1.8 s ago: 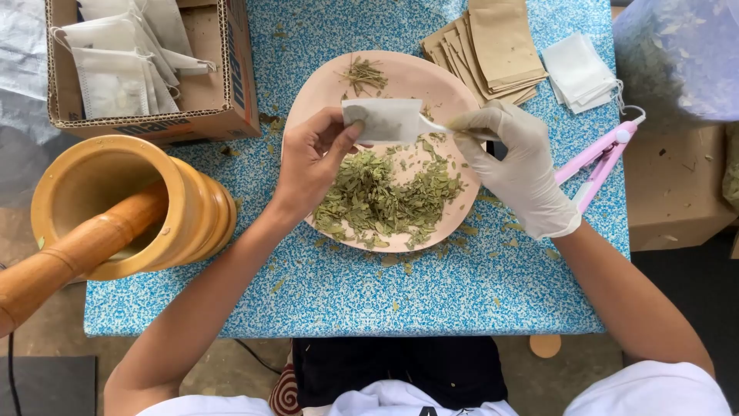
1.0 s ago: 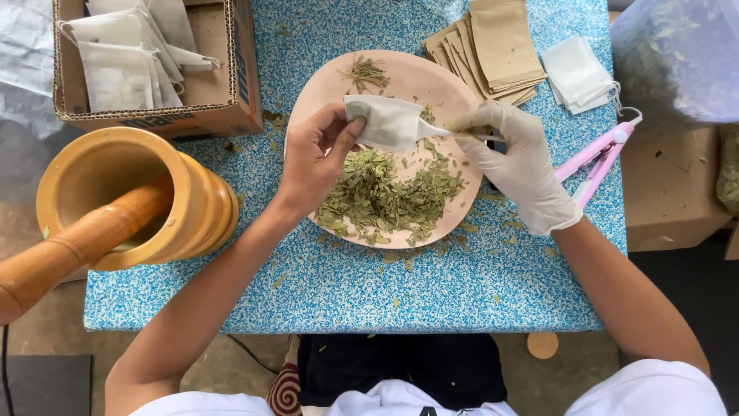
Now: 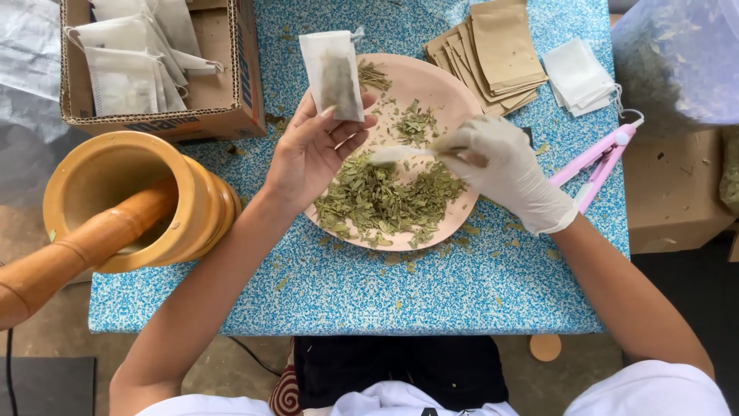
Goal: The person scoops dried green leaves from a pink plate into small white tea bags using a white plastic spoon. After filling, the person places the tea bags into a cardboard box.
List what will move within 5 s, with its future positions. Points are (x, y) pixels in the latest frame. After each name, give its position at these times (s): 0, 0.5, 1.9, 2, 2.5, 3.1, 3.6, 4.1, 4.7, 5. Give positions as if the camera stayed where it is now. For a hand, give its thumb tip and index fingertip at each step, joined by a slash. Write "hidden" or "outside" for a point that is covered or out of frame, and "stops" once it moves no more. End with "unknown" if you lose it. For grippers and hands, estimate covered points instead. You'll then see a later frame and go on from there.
white tea bag filled with leaves: (333, 76) (409, 129) (429, 164) (425, 166) (430, 171) (431, 157) (495, 136) (533, 139) stops
white plastic spoon: (420, 151) hidden hidden hidden hidden hidden (444, 166) stops
left hand: (330, 110)/(342, 91) (393, 162)/(398, 145) (400, 170)/(399, 171) (402, 172)/(402, 172) (402, 172)/(402, 172) (402, 166)/(403, 170) (466, 143)/(453, 146) (509, 127)/(492, 126) (502, 122)/(493, 129) (500, 119)/(493, 126)
right hand: (440, 155)/(435, 150) (424, 169)/(425, 142) (435, 160)/(437, 153) (427, 161)/(430, 155) (419, 180)/(432, 166) (426, 173)/(438, 145) (517, 135)/(538, 104) (570, 137)/(565, 129) (584, 127)/(581, 116) (581, 128)/(575, 117)

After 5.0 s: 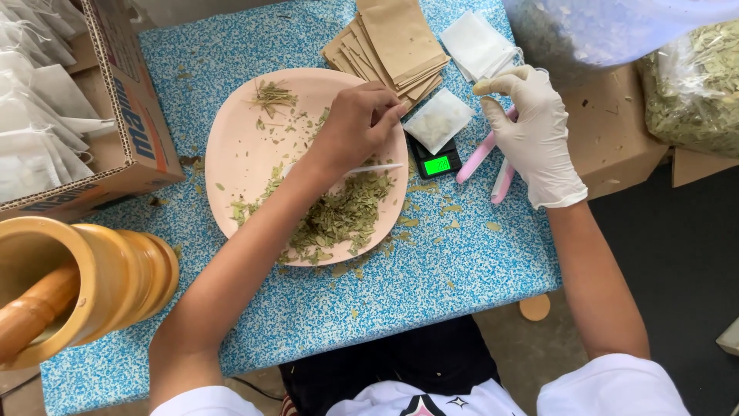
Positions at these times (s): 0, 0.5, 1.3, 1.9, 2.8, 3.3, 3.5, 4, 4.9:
white tea bag filled with leaves: (438, 120) (438, 120) (429, 132) (279, 115) (261, 114) (271, 119) (268, 115) (269, 118) (299, 130)
white plastic spoon: (352, 171) (352, 171) (352, 171) (352, 171) (353, 94) (355, 99) (358, 94) (357, 100) (338, 123)
left hand: (405, 110)/(403, 118) (405, 109)/(403, 116) (409, 113)/(409, 84) (282, 147)/(286, 127) (241, 133)/(247, 124) (251, 135)/(257, 131) (247, 133)/(254, 130) (249, 135)/(256, 129) (276, 146)/(285, 145)
right hand: (486, 99)/(476, 90) (476, 100)/(476, 96) (449, 111)/(448, 114) (321, 142)/(326, 124) (375, 93)/(363, 87) (375, 99)/(364, 92) (379, 94)/(366, 88) (381, 99)/(366, 89) (359, 120)/(341, 113)

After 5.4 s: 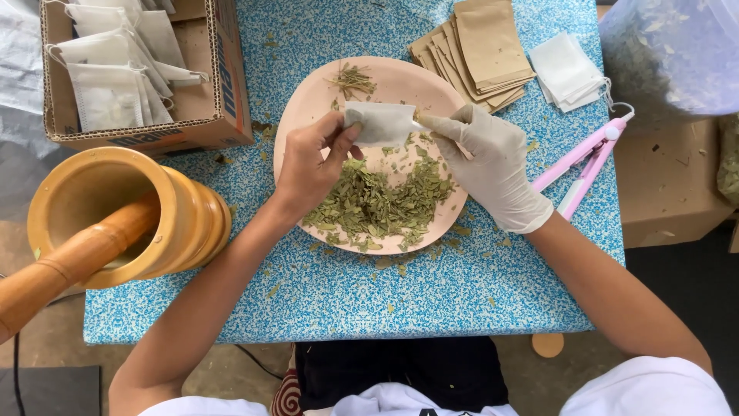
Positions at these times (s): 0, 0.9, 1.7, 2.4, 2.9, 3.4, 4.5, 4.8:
white tea bag filled with leaves: (380, 124) (372, 124) (375, 128) (353, 97) (357, 86) (367, 93) (421, 157) (420, 164)
white plastic spoon: (420, 126) (418, 132) (417, 135) (448, 100) (470, 81) (400, 165) (377, 165) (377, 165)
left hand: (356, 129)/(363, 134) (347, 121)/(353, 131) (351, 124)/(355, 134) (332, 107)/(341, 103) (350, 123)/(351, 94) (357, 131)/(356, 111) (396, 170)/(399, 161) (396, 174)/(401, 168)
right hand: (439, 123)/(423, 115) (433, 131)/(422, 121) (433, 129)/(420, 125) (463, 104)/(455, 91) (483, 90)/(475, 77) (413, 166)/(407, 148) (407, 156)/(409, 148) (401, 164)/(406, 159)

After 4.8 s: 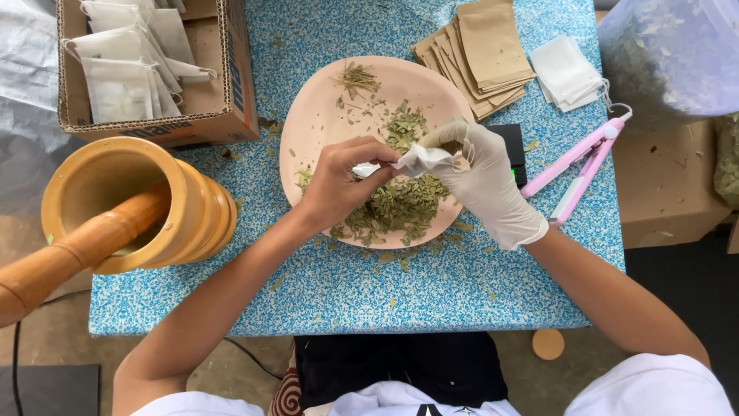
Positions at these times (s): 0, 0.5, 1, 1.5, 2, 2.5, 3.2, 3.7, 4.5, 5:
white tea bag filled with leaves: (423, 159) (435, 148) (501, 143) (518, 139) (512, 139) (512, 139) (512, 139) (503, 143) (376, 91) (358, 73)
left hand: (400, 170)/(404, 163) (405, 159)/(406, 157) (476, 140)/(468, 144) (495, 127)/(481, 123) (487, 120)/(484, 117) (486, 120)/(482, 118) (483, 121)/(477, 119) (485, 126)/(478, 123) (360, 109)/(358, 110) (335, 91)/(331, 95)
right hand: (404, 158)/(410, 153) (424, 171)/(438, 129) (533, 124)/(532, 102) (556, 121)/(568, 92) (552, 122)/(563, 105) (556, 124)/(556, 113) (544, 128)/(551, 127) (522, 146)/(532, 135) (388, 106)/(384, 89) (365, 70)/(370, 66)

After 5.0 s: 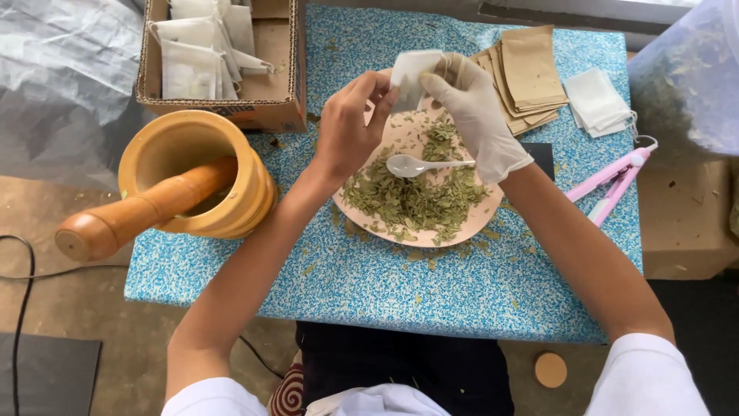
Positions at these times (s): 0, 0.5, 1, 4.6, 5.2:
white tea bag filled with leaves: (415, 80) (312, 61) (214, 44) (209, 61) (207, 61)
left hand: (394, 93)/(389, 96) (402, 74)/(404, 13) (192, 28)/(178, 40) (187, 71)/(191, 38) (175, 62)/(176, 48)
right hand: (422, 78)/(426, 74) (343, 14)/(349, 11) (218, 26)/(215, 20) unknown

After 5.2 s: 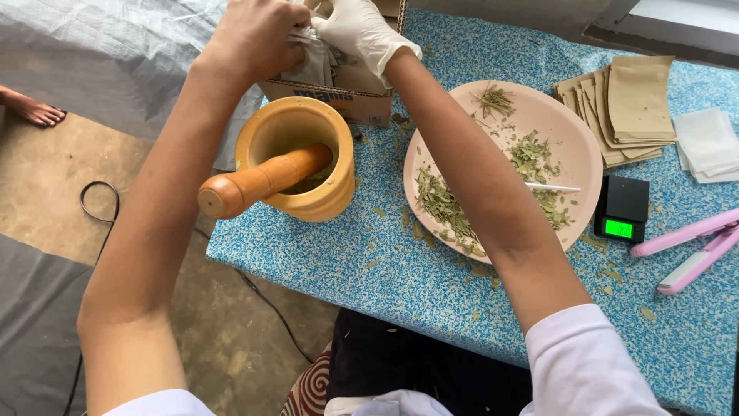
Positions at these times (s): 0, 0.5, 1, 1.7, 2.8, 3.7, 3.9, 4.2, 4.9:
left hand: (289, 51)/(292, 38) (292, 42)/(318, 16) (307, 43)/(292, 42) (284, 35)/(279, 25) (299, 51)/(291, 53) unknown
right hand: (315, 19)/(313, 22) (315, 27)/(313, 34) (329, 32)/(333, 39) (327, 60)/(321, 64) (332, 80)/(323, 87) (564, 130)/(561, 122) (686, 159)/(676, 151) (712, 167)/(735, 141) (737, 153)/(727, 144)

